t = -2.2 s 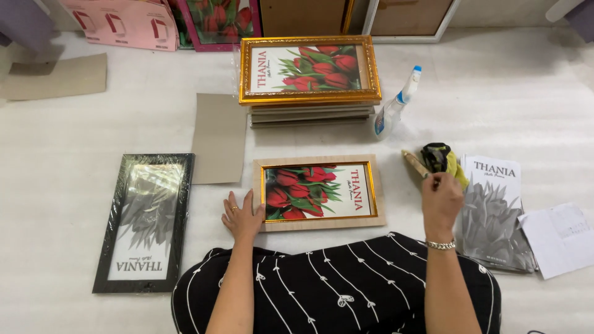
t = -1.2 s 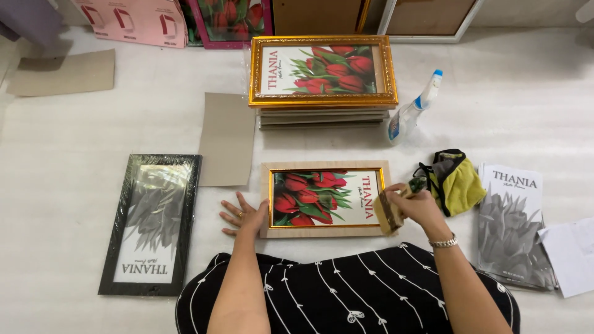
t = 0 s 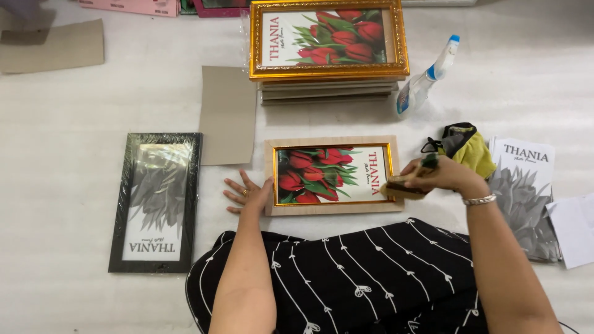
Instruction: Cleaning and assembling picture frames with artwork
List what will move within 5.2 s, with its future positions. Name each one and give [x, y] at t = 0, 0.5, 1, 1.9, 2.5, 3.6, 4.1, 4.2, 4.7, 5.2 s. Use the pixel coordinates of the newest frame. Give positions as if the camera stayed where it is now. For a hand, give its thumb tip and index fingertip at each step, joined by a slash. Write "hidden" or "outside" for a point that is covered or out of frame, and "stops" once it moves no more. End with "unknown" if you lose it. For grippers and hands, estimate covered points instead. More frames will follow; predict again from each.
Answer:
wide wooden paintbrush: [409, 181] [292, 189] [300, 174] [405, 159] [300, 161] [417, 165] [305, 179] [330, 175] [321, 182] [416, 179]
left hand: [271, 176]/[239, 171] [257, 169]/[241, 172] stops
right hand: [405, 190]/[405, 175] [287, 196]/[284, 183] [296, 162]/[300, 158] [413, 161]/[407, 154] [295, 174]/[290, 159] [407, 162]/[411, 156] [305, 176]/[307, 165] [332, 172]/[333, 162] [322, 179]/[324, 171] [400, 182]/[404, 183]

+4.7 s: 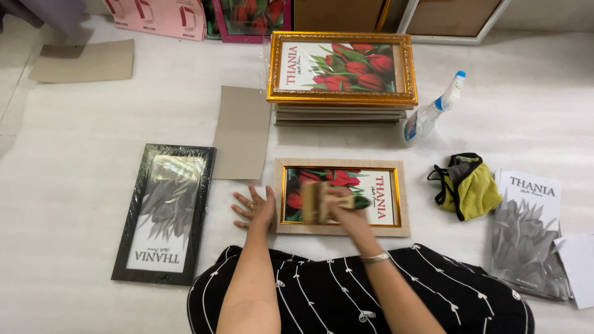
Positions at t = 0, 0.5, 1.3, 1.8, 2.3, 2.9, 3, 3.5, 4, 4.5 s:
wide wooden paintbrush: [329, 201] [423, 204] [422, 207] [311, 204] [395, 199] [393, 193] [427, 189] [318, 185] [353, 179] [366, 176]
right hand: [330, 199]/[332, 191] [406, 206]/[411, 208] [408, 209]/[417, 201] [309, 205]/[312, 193] [390, 199]/[391, 187] [387, 188]/[390, 181] [411, 190]/[412, 181] [314, 185]/[316, 176] [368, 172]/[368, 169] [362, 170]/[370, 168]

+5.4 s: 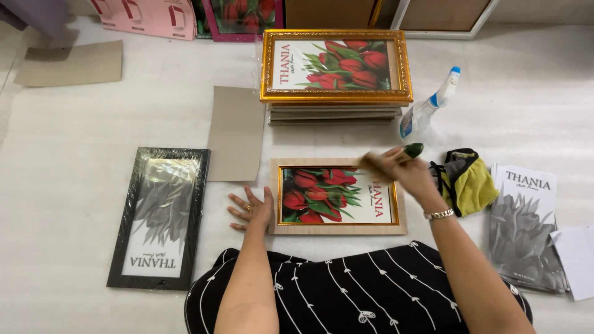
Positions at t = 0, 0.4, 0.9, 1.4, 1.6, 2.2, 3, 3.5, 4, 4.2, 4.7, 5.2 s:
wide wooden paintbrush: [386, 163] [369, 166] [331, 189] [310, 201] [317, 160] [305, 139] [295, 170] [375, 176] [361, 185] [419, 181] [332, 198] [340, 198]
right hand: [380, 164]/[384, 160] [365, 163]/[366, 159] [329, 182]/[328, 176] [303, 195]/[305, 190] [308, 158]/[313, 155] [294, 146]/[302, 147] [290, 163]/[297, 162] [378, 174]/[385, 170] [362, 184]/[368, 176] [407, 185]/[412, 178] [332, 196]/[337, 191] [340, 196]/[348, 188]

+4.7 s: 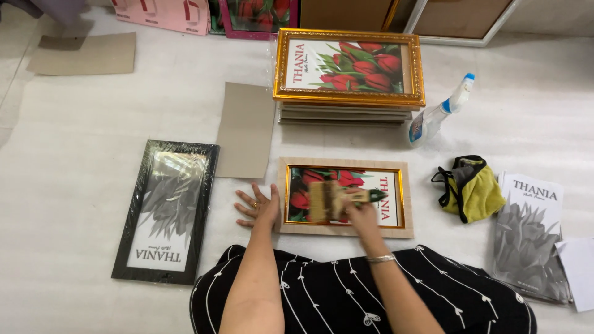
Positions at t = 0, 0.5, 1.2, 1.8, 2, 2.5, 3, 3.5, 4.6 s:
wide wooden paintbrush: [340, 199] [349, 201] [428, 204] [384, 209] [434, 206] [327, 210] [365, 193] [407, 192] [324, 168]
right hand: [340, 198]/[345, 193] [350, 198]/[357, 191] [417, 205]/[422, 198] [386, 208]/[393, 202] [422, 204]/[427, 201] [327, 212]/[336, 212] [365, 195]/[372, 186] [404, 191]/[409, 183] [325, 168]/[332, 161]

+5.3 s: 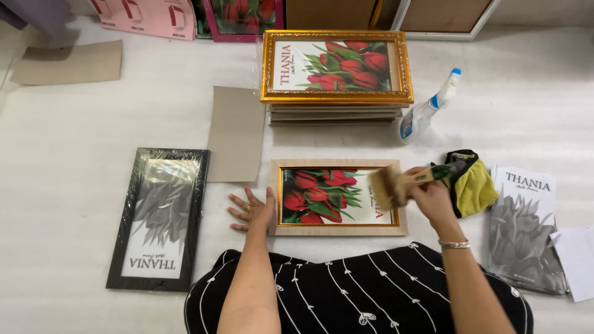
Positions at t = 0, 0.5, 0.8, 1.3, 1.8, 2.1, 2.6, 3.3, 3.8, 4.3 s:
wide wooden paintbrush: [405, 182] [400, 159] [348, 198] [321, 210] [308, 202] [325, 155] [304, 156] [320, 141] [452, 177] [449, 180]
right hand: [402, 187]/[403, 177] [392, 165]/[399, 164] [351, 191]/[349, 183] [324, 200]/[323, 192] [314, 197]/[309, 188] [320, 158]/[325, 154] [307, 163]/[308, 156] [318, 157]/[316, 147] [444, 191]/[433, 186] [426, 113]/[451, 102]

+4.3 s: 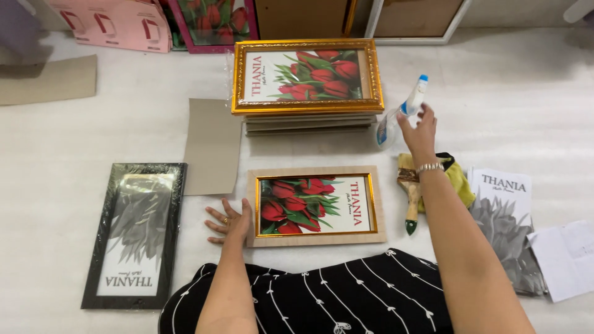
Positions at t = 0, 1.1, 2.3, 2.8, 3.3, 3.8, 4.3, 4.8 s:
clear spray bottle with blue nozzle: [400, 116] [356, 214] [401, 128] stops
yellow cloth with black trim: [455, 183] [455, 183] [455, 183] [467, 178] [359, 215] [282, 217] [355, 224] [304, 219]
right hand: [396, 119]/[420, 107] [338, 218]/[349, 211] [438, 151]/[452, 134] [479, 182]/[486, 174] [374, 204]/[369, 185] [278, 226]/[270, 211] [348, 225]/[342, 218] [300, 214]/[298, 211]

